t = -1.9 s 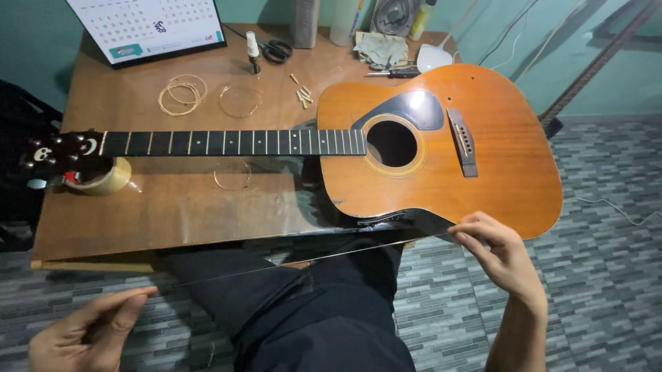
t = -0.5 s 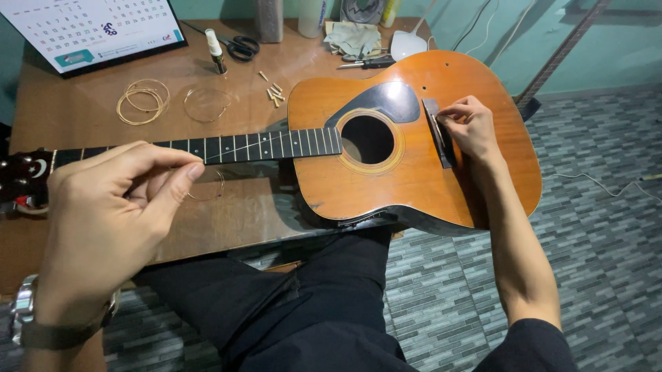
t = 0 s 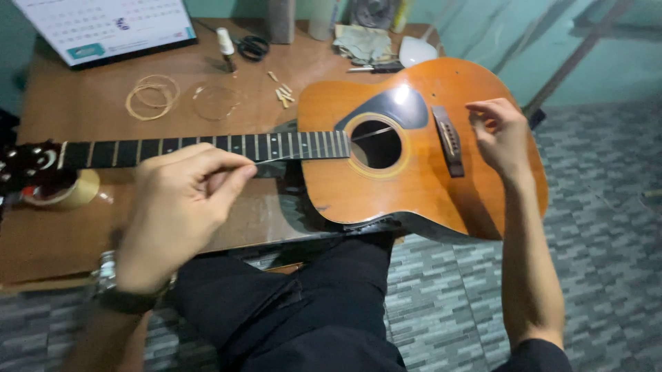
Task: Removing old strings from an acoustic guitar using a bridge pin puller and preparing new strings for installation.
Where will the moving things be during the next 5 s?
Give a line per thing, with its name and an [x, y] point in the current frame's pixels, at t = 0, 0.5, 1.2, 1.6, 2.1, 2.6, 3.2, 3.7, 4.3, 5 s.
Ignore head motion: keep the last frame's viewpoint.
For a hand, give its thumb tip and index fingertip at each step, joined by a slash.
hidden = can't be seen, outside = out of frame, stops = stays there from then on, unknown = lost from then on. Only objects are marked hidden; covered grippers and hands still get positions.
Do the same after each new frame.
thin steel guitar string: [346, 143] [275, 159] [311, 142] [337, 127] [331, 130] [310, 134] [301, 135] [298, 133] stops
cream bridge pin: [272, 75] [272, 75] [384, 17] [460, 129] [451, 124] stops
left hand: [253, 169]/[251, 173] [252, 169]/[254, 172] [244, 164]/[245, 166] [250, 150]/[252, 152] [229, 148]/[229, 151] [184, 147]/[181, 142] [169, 140]/[165, 143] [163, 143]/[159, 146] [163, 145]/[157, 146] [155, 147]/[150, 146]
right hand: [474, 113]/[467, 108] [287, 64]/[287, 62] [387, 25]/[393, 17] [466, 122]/[471, 115] [452, 126]/[452, 122] [457, 127]/[449, 125] [463, 136]/[449, 127] [450, 143]/[455, 138] [454, 143]/[451, 149] [449, 141]/[450, 135]

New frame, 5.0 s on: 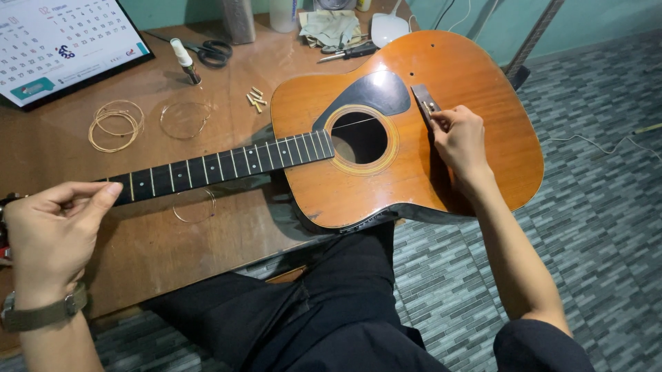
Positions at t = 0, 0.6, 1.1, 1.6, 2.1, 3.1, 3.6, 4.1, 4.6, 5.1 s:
thin steel guitar string: [267, 144] [264, 144] [262, 144] [262, 143] [223, 153] [219, 157] [221, 157] [222, 156] [220, 160] [154, 180]
left hand: [116, 186]/[110, 186] [113, 185]/[106, 185] [110, 186]/[104, 184] [104, 184]/[99, 186] outside [5, 209]/[6, 213] [10, 202]/outside [11, 204]/outside outside outside
right hand: [431, 122]/[431, 115] [433, 117]/[431, 122] [432, 122]/[428, 113] [439, 126]/[428, 116] [413, 122]/[435, 137] unknown

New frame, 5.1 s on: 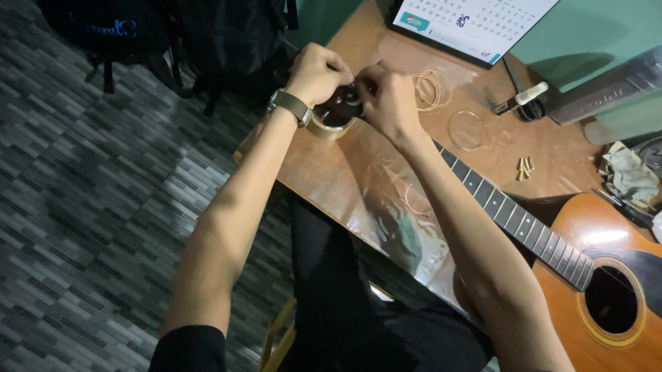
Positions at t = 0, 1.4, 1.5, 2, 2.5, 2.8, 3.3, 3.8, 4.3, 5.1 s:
thin steel guitar string: [476, 174] [498, 186] [498, 187] [496, 188] [483, 178] stops

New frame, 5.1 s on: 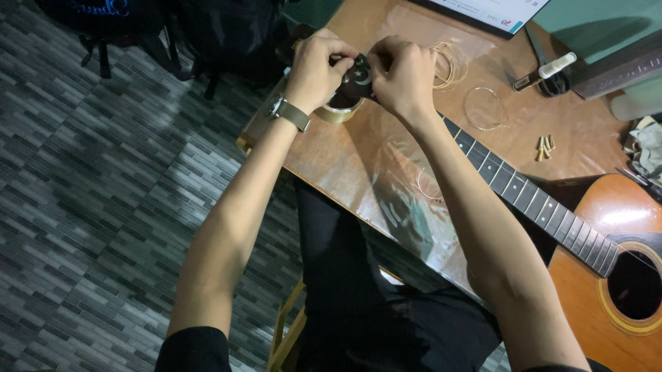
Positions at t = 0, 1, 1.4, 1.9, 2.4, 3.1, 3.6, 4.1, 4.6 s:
thin steel guitar string: [499, 159] [528, 179] [520, 171] [539, 186] [443, 114] stops
right hand: [374, 59]/[370, 60] [411, 78]/[395, 73] [415, 85]/[397, 77] [406, 58]/[393, 56] [369, 61]/[356, 55] [366, 55]/[360, 55] [366, 56]/[358, 59] [365, 61]/[358, 60] [365, 53]/[360, 57]

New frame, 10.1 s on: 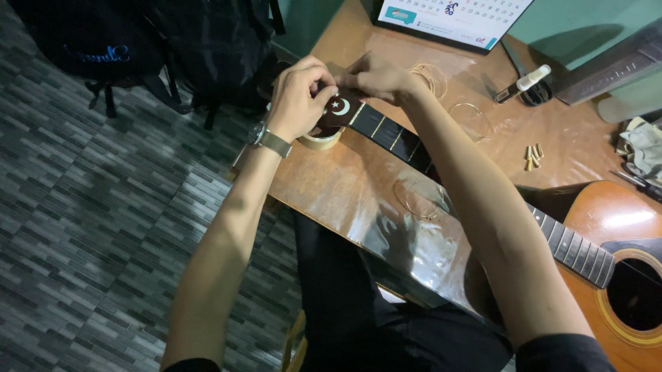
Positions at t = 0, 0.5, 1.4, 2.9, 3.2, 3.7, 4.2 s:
thin steel guitar string: [416, 136] [419, 139] [432, 147] [462, 162] [512, 190] [509, 193] [478, 171]
left hand: [335, 90]/[329, 91] [336, 89]/[332, 89] [337, 90]/[333, 89] [341, 88]/[340, 89] [333, 85]/[332, 83] [336, 86]/[340, 83] [341, 88]/[338, 93]
right hand: [335, 84]/[342, 95] [340, 88]/[338, 91] [346, 89]/[335, 88] [479, 173]/[473, 168] [549, 221]/[545, 212] [642, 270]/[638, 272] [513, 202]/[509, 198]

